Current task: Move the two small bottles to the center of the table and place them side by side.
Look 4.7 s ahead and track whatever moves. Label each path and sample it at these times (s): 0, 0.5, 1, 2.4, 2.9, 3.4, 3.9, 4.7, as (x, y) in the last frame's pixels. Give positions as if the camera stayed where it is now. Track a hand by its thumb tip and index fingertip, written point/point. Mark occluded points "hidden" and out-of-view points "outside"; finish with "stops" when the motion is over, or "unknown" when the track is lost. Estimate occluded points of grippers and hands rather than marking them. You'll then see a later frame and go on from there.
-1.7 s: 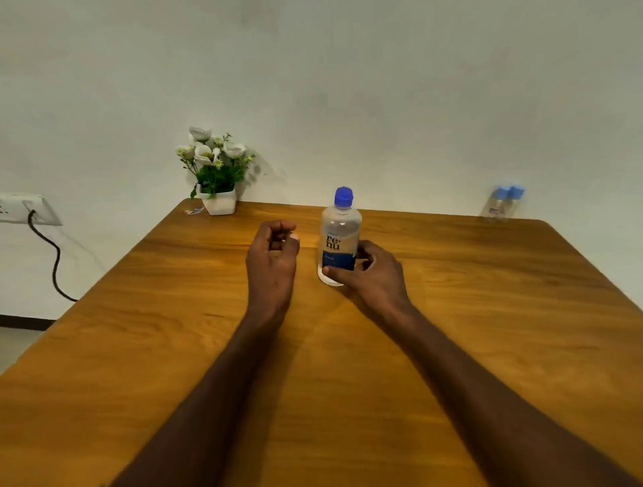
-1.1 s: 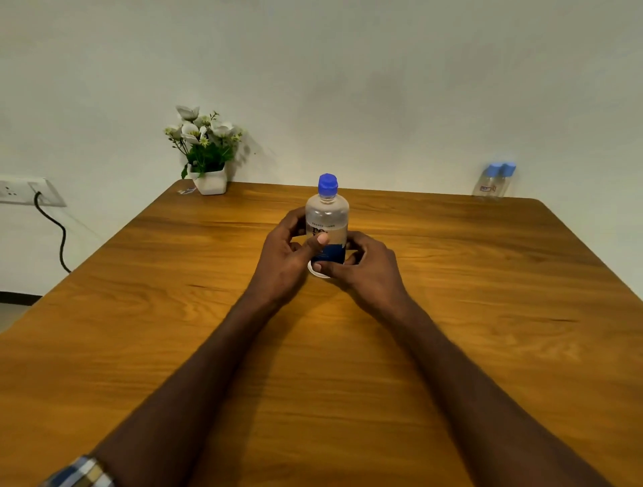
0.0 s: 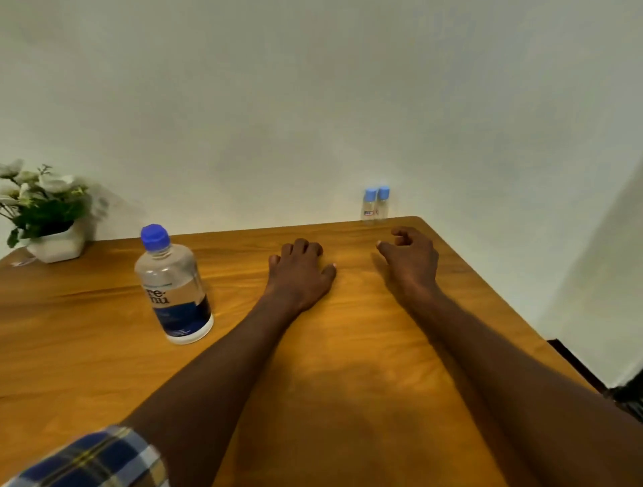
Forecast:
small clear bottle: (369, 209) (369, 209) (368, 204) (285, 292) stops
small light blue cap: (370, 195) (370, 195) (367, 194) (284, 272) stops
left hand: (334, 263)/(319, 252) (335, 257)/(320, 247) (334, 257)/(319, 245) (265, 302)/(272, 270) (257, 299)/(251, 278) (255, 302)/(254, 283) (257, 302)/(257, 285) (259, 307)/(258, 291)
right hand: (379, 238)/(392, 229) (359, 200)/(382, 186) (362, 198)/(372, 187) (279, 300)/(285, 269) (320, 289)/(330, 260) (321, 278)/(331, 257) (320, 278)/(330, 257) (321, 279)/(318, 259)

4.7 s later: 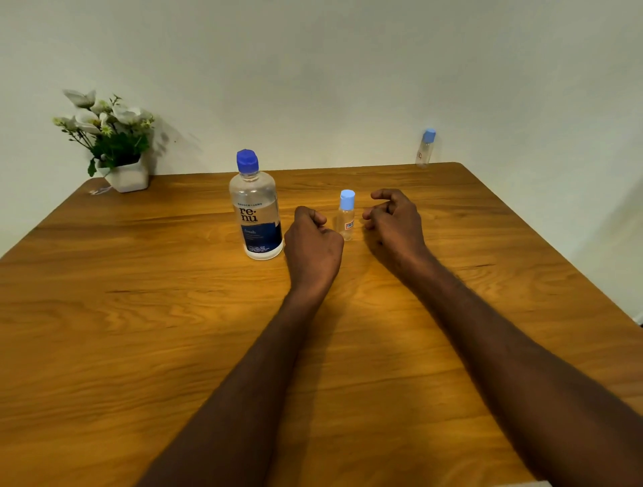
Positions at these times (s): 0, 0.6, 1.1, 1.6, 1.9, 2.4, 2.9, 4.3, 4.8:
small clear bottle: (425, 152) (425, 152) (425, 152) (425, 152) (425, 152) (419, 150) (413, 149) (371, 222) (370, 221)
small light blue cap: (429, 136) (429, 136) (429, 136) (429, 136) (429, 136) (421, 136) (417, 136) (373, 198) (372, 198)
left hand: (325, 232)/(323, 218) (326, 232)/(325, 220) (327, 229)/(323, 213) (329, 225)/(326, 209) (346, 225)/(330, 200) (351, 221)/(337, 211) (350, 224)/(339, 212) (353, 229)/(328, 211) (356, 230)/(339, 221)
right hand: (376, 211)/(374, 193) (376, 211)/(371, 197) (380, 205)/(385, 185) (389, 203)/(407, 181) (406, 189)/(430, 173) (406, 153)/(429, 150) (404, 151)/(413, 156) (362, 229)/(375, 217) (357, 231)/(375, 220)

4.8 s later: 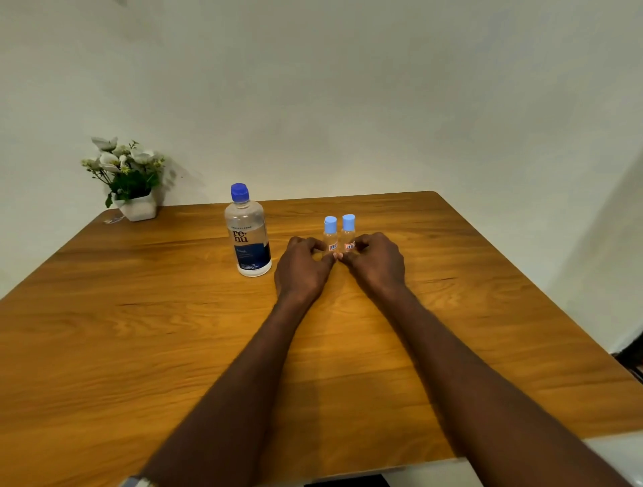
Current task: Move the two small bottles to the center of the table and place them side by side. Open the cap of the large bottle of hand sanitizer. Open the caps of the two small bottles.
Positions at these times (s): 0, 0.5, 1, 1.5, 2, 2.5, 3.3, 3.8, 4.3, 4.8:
dark blue bottle cap: (239, 192) (239, 192) (239, 192) (239, 192) (214, 177) (193, 271) (211, 271) stops
small clear bottle: (331, 245) (330, 245) (330, 245) (330, 245) (330, 245) (330, 245) (330, 245) (330, 245) (330, 245) (314, 239)
small light blue cap: (331, 224) (330, 224) (330, 224) (330, 224) (330, 224) (330, 224) (330, 224) (330, 224) (330, 224) (310, 215)
left hand: (335, 250)/(322, 242) (335, 264)/(310, 248) (218, 250)/(209, 248) (228, 194)/(209, 170) (223, 182)/(215, 174) (208, 270)/(199, 257) (210, 273)/(208, 271) (235, 253)/(228, 265) (340, 245)/(317, 215) (323, 234)/(307, 228)
right hand: (337, 250)/(354, 241) (343, 263)/(364, 252) (266, 268)/(276, 241) (231, 244)/(273, 199) (232, 244)/(262, 205) (235, 267)/(277, 216) (240, 270)/(275, 226) (284, 240)/(297, 229) (358, 237)/(362, 216) (343, 231)/(339, 220)

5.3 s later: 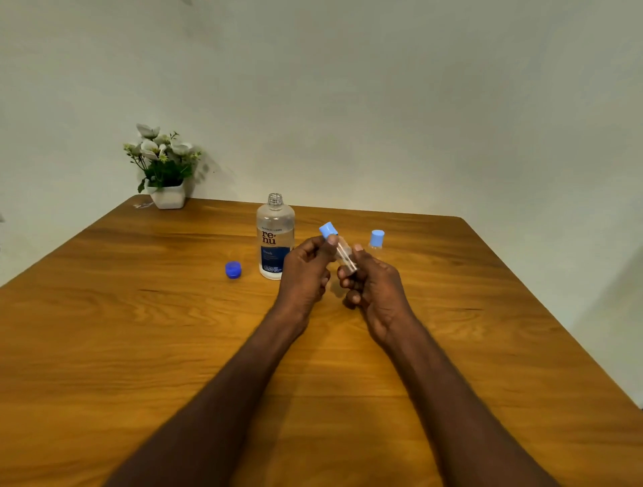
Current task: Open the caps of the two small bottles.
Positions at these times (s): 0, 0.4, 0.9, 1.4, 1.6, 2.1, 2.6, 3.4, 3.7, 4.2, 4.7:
small clear bottle: (344, 254) (347, 260) (343, 263) (343, 257) (342, 255) (341, 257) (338, 261) (302, 284) (306, 281) (305, 279) (314, 274)
small light blue cap: (329, 231) (331, 245) (327, 247) (329, 244) (327, 243) (324, 245) (311, 243) (229, 279) (224, 283) (226, 284) (223, 288)
left hand: (334, 237)/(338, 243) (332, 238)/(336, 241) (324, 243)/(333, 243) (308, 230)/(334, 243) (308, 232)/(332, 246) (329, 238)/(328, 240) (329, 234)/(314, 246) (245, 278)/(238, 266) (228, 278)/(226, 274) (213, 262)/(208, 268) (335, 279)/(330, 285)
right hand: (356, 246)/(341, 256) (356, 247)/(342, 264) (347, 251)/(341, 271) (353, 247)/(341, 266) (352, 246)/(341, 265) (348, 248)/(337, 266) (345, 249)/(336, 264) (305, 286)/(311, 255) (307, 281)/(317, 252) (306, 277)/(314, 252) (374, 251)/(403, 234)

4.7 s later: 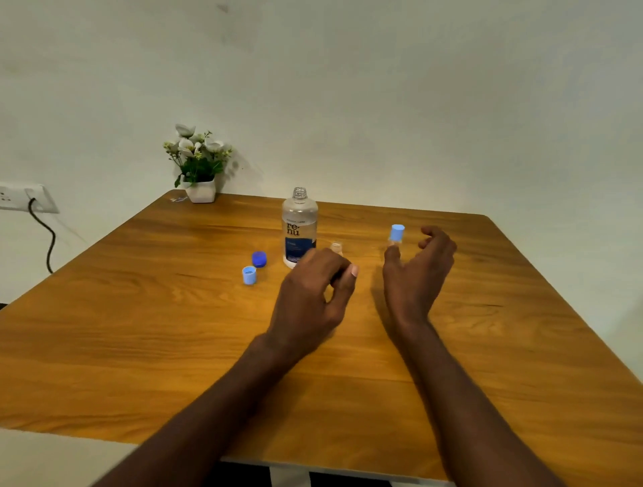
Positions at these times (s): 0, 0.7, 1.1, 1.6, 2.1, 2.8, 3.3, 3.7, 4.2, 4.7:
small clear bottle: (394, 246) (398, 240) (385, 254) (368, 247) (387, 239) (374, 244) (378, 237) (362, 259) (360, 258) (357, 255)
small light blue cap: (397, 233) (385, 214) (369, 236) (351, 226) (373, 217) (353, 222) (318, 218) (234, 260) (227, 266) (233, 267)
left hand: (354, 268)/(349, 274) (358, 223)/(357, 201) (368, 234)/(377, 215) (353, 226)/(353, 214) (347, 216)/(339, 200) (354, 224)/(351, 205) (331, 214)/(319, 209) (241, 253)/(245, 251) (231, 265)/(229, 257) (232, 267)/(230, 252)
right hand: (393, 244)/(422, 228) (403, 230)/(374, 237) (385, 227)/(369, 260) (375, 226)/(359, 257) (394, 220)/(370, 245) (380, 223)/(361, 254) (370, 238)/(372, 234) (359, 262)/(363, 241) (361, 263)/(360, 246) (367, 255)/(381, 234)

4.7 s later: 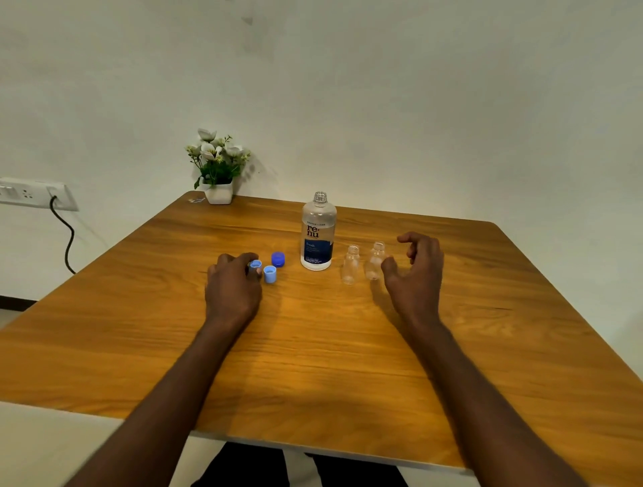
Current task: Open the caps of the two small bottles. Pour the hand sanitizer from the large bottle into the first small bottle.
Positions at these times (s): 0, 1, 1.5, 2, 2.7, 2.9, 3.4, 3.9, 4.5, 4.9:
large clear bottle with blue label: (318, 233) (318, 233) (318, 233) (318, 233) (314, 225) (310, 210) (301, 221) (307, 221) (311, 222) (314, 221)
small clear bottle: (351, 264) (351, 262) (316, 255) (269, 219) (274, 219) (269, 216) (261, 221) (264, 224) (264, 230) (262, 230)
left hand: (255, 266)/(251, 252) (236, 271)/(236, 245) (312, 269)/(309, 245) (274, 225)/(268, 211) (277, 228)/(271, 212) (273, 228)/(266, 210) (266, 232)/(257, 214) (268, 236)/(262, 217) stops
right hand: (384, 258)/(398, 238) (347, 258)/(365, 244) (313, 260)/(321, 239) (303, 219)/(351, 195) (295, 227)/(329, 200) (292, 218)/(323, 188) (293, 239)/(312, 199) (306, 241)/(315, 197) (310, 243)/(312, 198) (314, 244)/(312, 198)

